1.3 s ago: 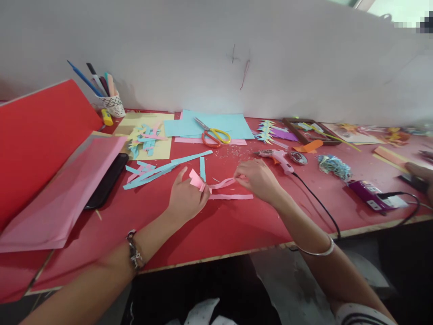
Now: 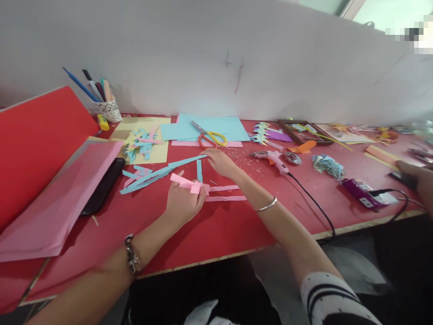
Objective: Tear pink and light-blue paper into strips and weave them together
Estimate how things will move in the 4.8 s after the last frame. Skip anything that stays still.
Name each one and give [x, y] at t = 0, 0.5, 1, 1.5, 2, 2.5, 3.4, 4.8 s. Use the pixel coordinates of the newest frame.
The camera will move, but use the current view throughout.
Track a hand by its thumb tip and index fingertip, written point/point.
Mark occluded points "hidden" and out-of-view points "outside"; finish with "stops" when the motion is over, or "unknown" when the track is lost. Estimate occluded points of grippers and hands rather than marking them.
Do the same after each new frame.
long light-blue paper strip: [173, 166] [171, 166] [232, 151] [219, 187] [212, 192] [205, 228] [213, 224] [213, 224]
bunch of pink paper strips: [194, 187] [194, 186] [193, 186] [193, 186] [193, 187] [192, 185] [194, 184] [224, 193]
left hand: [202, 186]/[201, 189] [202, 186]/[202, 189] [202, 185]/[200, 188] [202, 186]/[199, 191] [202, 186]/[202, 190] [202, 185]/[201, 190] [208, 187]/[203, 193] [206, 197]/[203, 196]
right hand: [211, 159]/[199, 156] [205, 159]/[201, 159] [224, 151]/[221, 153] [218, 198]/[215, 201] [214, 211]/[208, 208] [218, 213]/[208, 208] [228, 182]/[220, 185] [258, 166]/[254, 165]

